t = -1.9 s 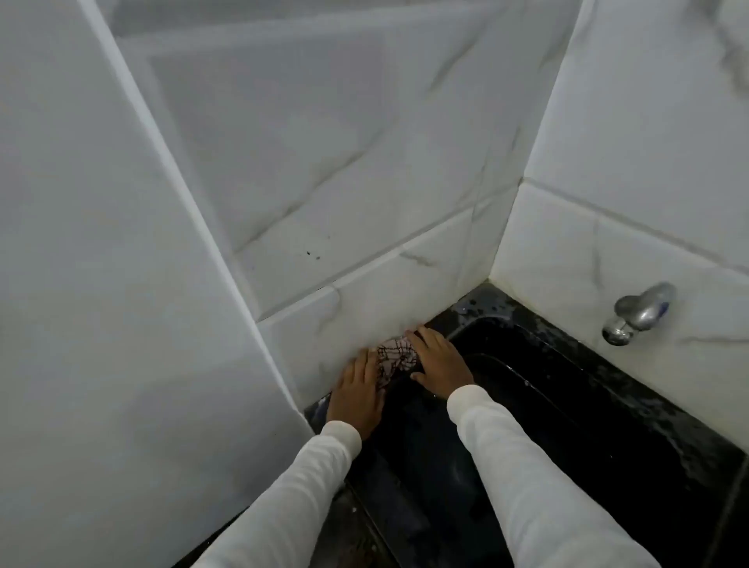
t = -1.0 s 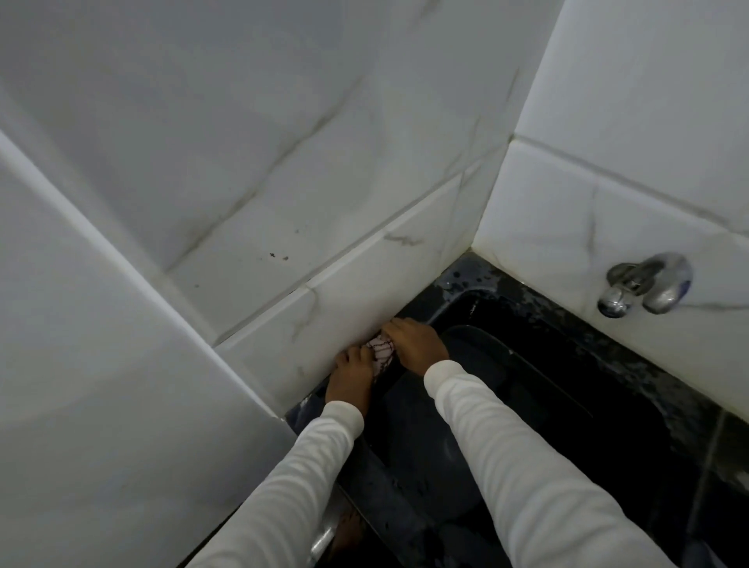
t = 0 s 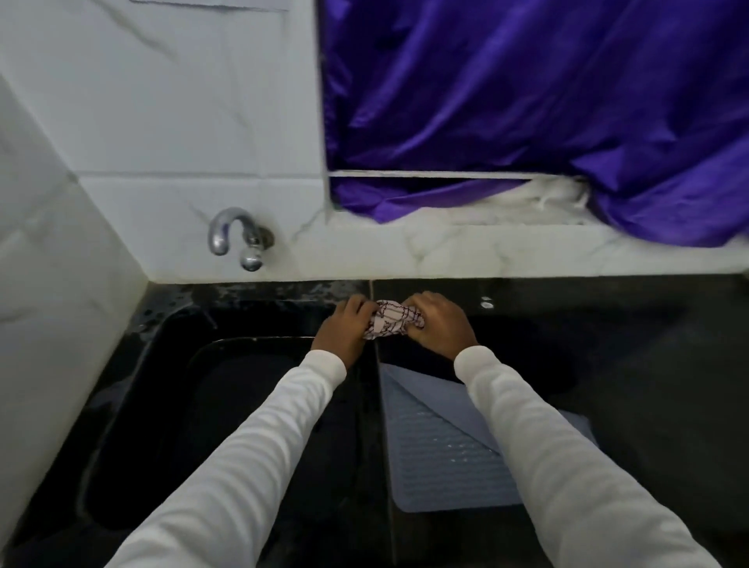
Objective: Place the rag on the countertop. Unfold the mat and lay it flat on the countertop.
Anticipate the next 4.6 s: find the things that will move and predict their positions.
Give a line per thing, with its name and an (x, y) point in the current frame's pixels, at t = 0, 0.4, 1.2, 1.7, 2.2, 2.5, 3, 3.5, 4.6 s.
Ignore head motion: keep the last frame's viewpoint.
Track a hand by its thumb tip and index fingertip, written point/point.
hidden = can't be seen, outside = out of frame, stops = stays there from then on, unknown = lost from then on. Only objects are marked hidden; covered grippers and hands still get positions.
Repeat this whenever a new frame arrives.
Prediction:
pink plaid rag: (392, 319) (497, 339) (647, 424) (639, 434) (645, 433) stops
gray-blue ribbed silicone mat: (462, 447) (462, 447) (462, 447) (462, 447) (467, 450) (464, 441) (477, 438) (477, 426) (484, 414)
left hand: (358, 340)/(369, 316) (455, 344)/(477, 322) (619, 392)/(643, 392) (611, 408)/(643, 402) (416, 372)/(429, 347) (381, 403)/(402, 370) (393, 368)/(399, 363) (390, 362)/(394, 351) (441, 405)/(412, 367)
right hand: (407, 329)/(406, 310) (509, 357)/(515, 337) (660, 455)/(676, 420) (650, 471)/(667, 452) (582, 433)/(569, 403) (578, 435)/(558, 419) (574, 398)/(567, 397) (561, 383)/(566, 384) (498, 396)/(503, 364)

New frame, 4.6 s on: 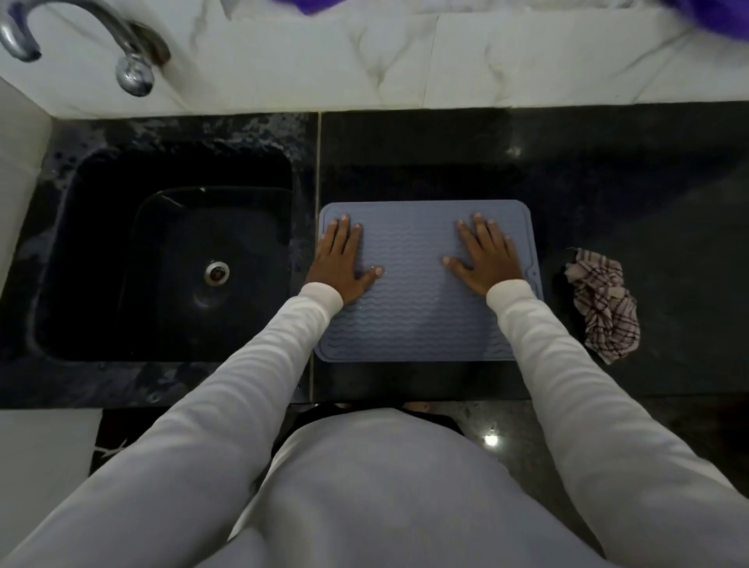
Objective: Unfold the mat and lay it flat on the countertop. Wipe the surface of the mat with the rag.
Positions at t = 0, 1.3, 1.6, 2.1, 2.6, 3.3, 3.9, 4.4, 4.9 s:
pink plaid rag: (604, 305) (344, 218) (346, 217) (348, 220) (447, 213) (502, 207) (361, 225) (440, 222) (511, 229)
left hand: (378, 267)/(354, 224) (327, 232)/(325, 205) (336, 240)/(328, 208) (325, 241)/(324, 210) stops
right hand: (447, 259)/(463, 224) (345, 214)/(350, 188) (343, 234)/(347, 208) (349, 238)/(350, 209) (451, 230)/(452, 204) (501, 210)/(503, 189) (346, 243)/(348, 221) (441, 236)/(440, 217) (516, 230)/(516, 218)

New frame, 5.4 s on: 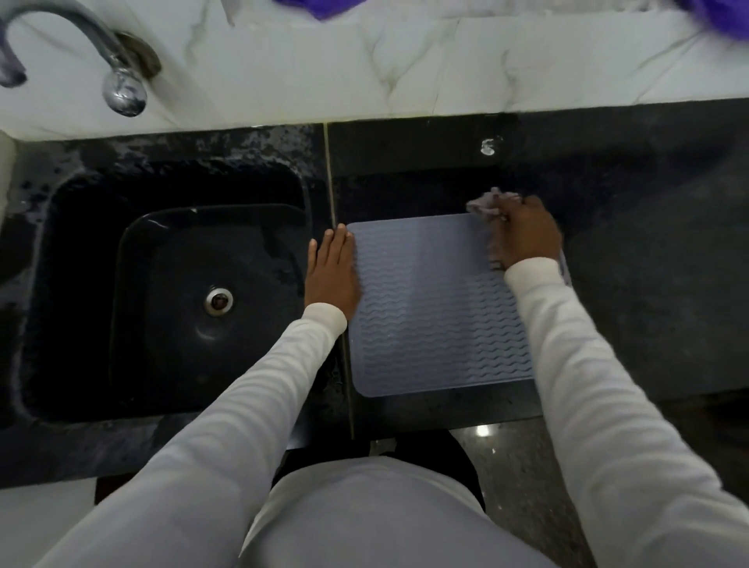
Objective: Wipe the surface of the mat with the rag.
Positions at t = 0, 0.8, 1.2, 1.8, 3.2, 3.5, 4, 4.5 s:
pink plaid rag: (495, 217) (431, 226) (541, 229) (375, 248) (555, 233) (549, 232) (380, 262) (420, 260)
right hand: (499, 218)/(498, 206) (437, 238)/(435, 221) (546, 229)/(554, 226) (375, 252)/(372, 233) (556, 246)/(552, 236) (551, 250)/(546, 226) (386, 275)/(378, 242) (420, 270)/(419, 254)

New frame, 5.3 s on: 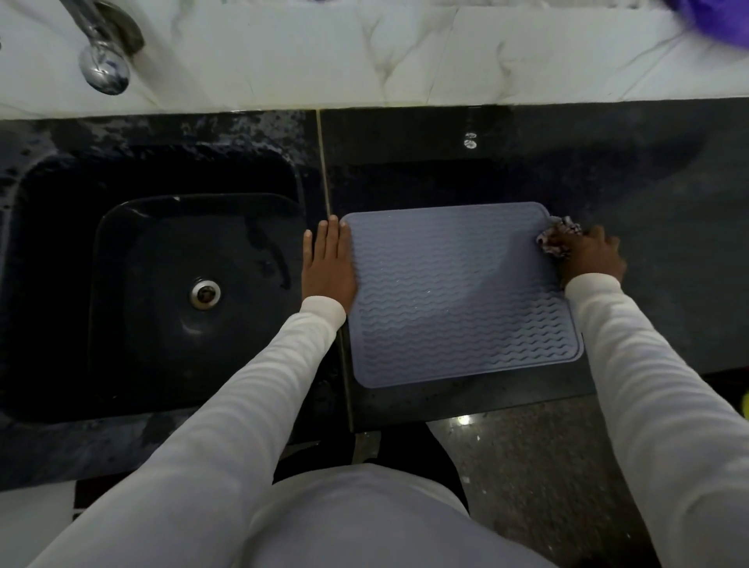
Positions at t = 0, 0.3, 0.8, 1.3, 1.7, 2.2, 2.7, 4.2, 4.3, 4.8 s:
pink plaid rag: (561, 240) (462, 243) (423, 259) (519, 248) (564, 245) (369, 239) (402, 234) (376, 267) (391, 266) (537, 264)
right hand: (558, 252)/(559, 242) (460, 244)/(459, 220) (431, 285)/(421, 258) (523, 264)/(519, 249) (560, 265)/(561, 241) (377, 250)/(367, 214) (408, 257)/(398, 234) (381, 283)/(371, 253) (398, 278)/(386, 245) (526, 255)/(543, 255)

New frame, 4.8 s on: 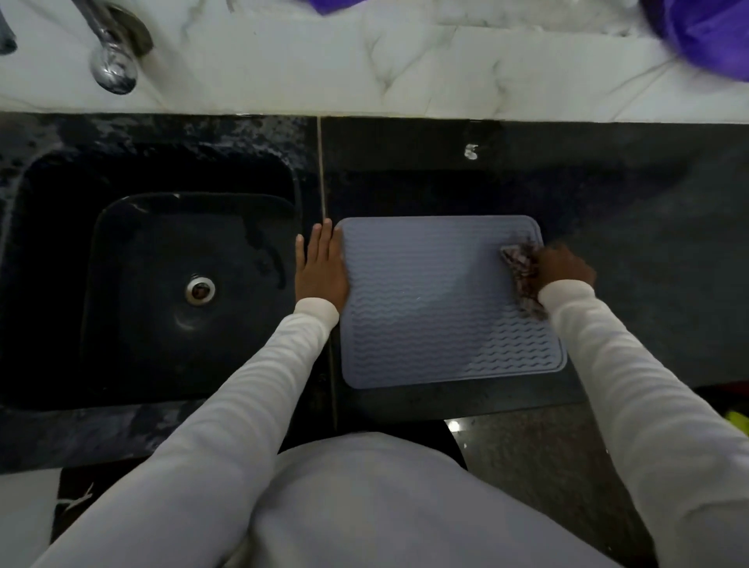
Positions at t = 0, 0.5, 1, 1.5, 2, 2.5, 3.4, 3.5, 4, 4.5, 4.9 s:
pink plaid rag: (523, 275) (426, 268) (392, 276) (468, 269) (531, 261) (387, 262) (468, 260) (487, 257) (544, 249) (375, 241) (382, 236)
left hand: (337, 255)/(332, 225) (341, 255)/(334, 226) (353, 261)/(332, 229) (336, 258)/(333, 226) (338, 258)/(333, 226) (346, 261)/(336, 230) (336, 264)/(333, 229) (337, 265)/(334, 229) (336, 265)/(334, 230) (348, 267)/(335, 237) (343, 265)/(335, 232)
right hand: (513, 266)/(529, 266) (433, 267)/(430, 237) (387, 297)/(377, 277) (484, 290)/(476, 264) (545, 280)/(540, 262) (375, 278)/(380, 247) (475, 269)/(476, 249) (496, 267)/(499, 248) (551, 255)/(554, 237) (354, 263)/(356, 242) (389, 255)/(387, 227)

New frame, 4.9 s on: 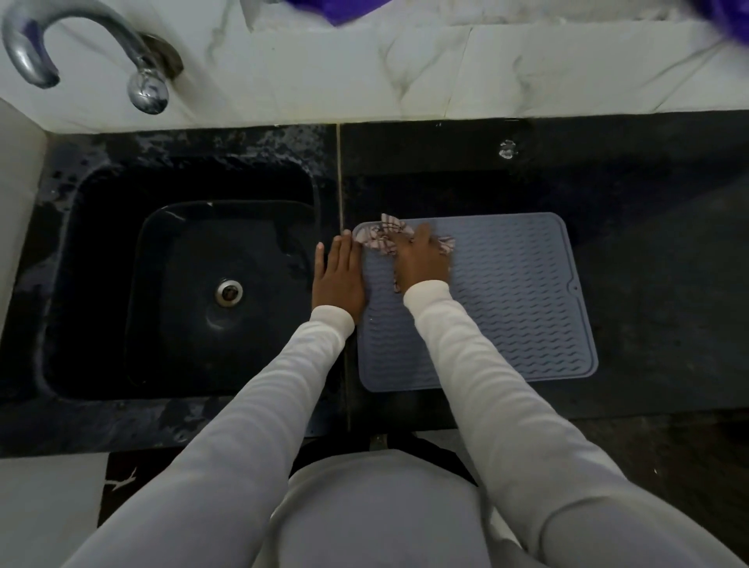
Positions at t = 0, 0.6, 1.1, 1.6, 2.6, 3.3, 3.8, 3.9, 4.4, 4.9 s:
pink plaid rag: (398, 240) (424, 227) (434, 225) (452, 246) (502, 291) (426, 286) (420, 279) (422, 279) (468, 281) (483, 281)
right hand: (405, 259)/(403, 231) (426, 235)/(431, 216) (443, 234)/(441, 217) (457, 229)/(466, 217) (526, 291)/(521, 273) (382, 297)/(388, 279) (385, 298)/(385, 279) (403, 295)/(396, 274) (475, 289)/(480, 277) (494, 268)/(507, 255)

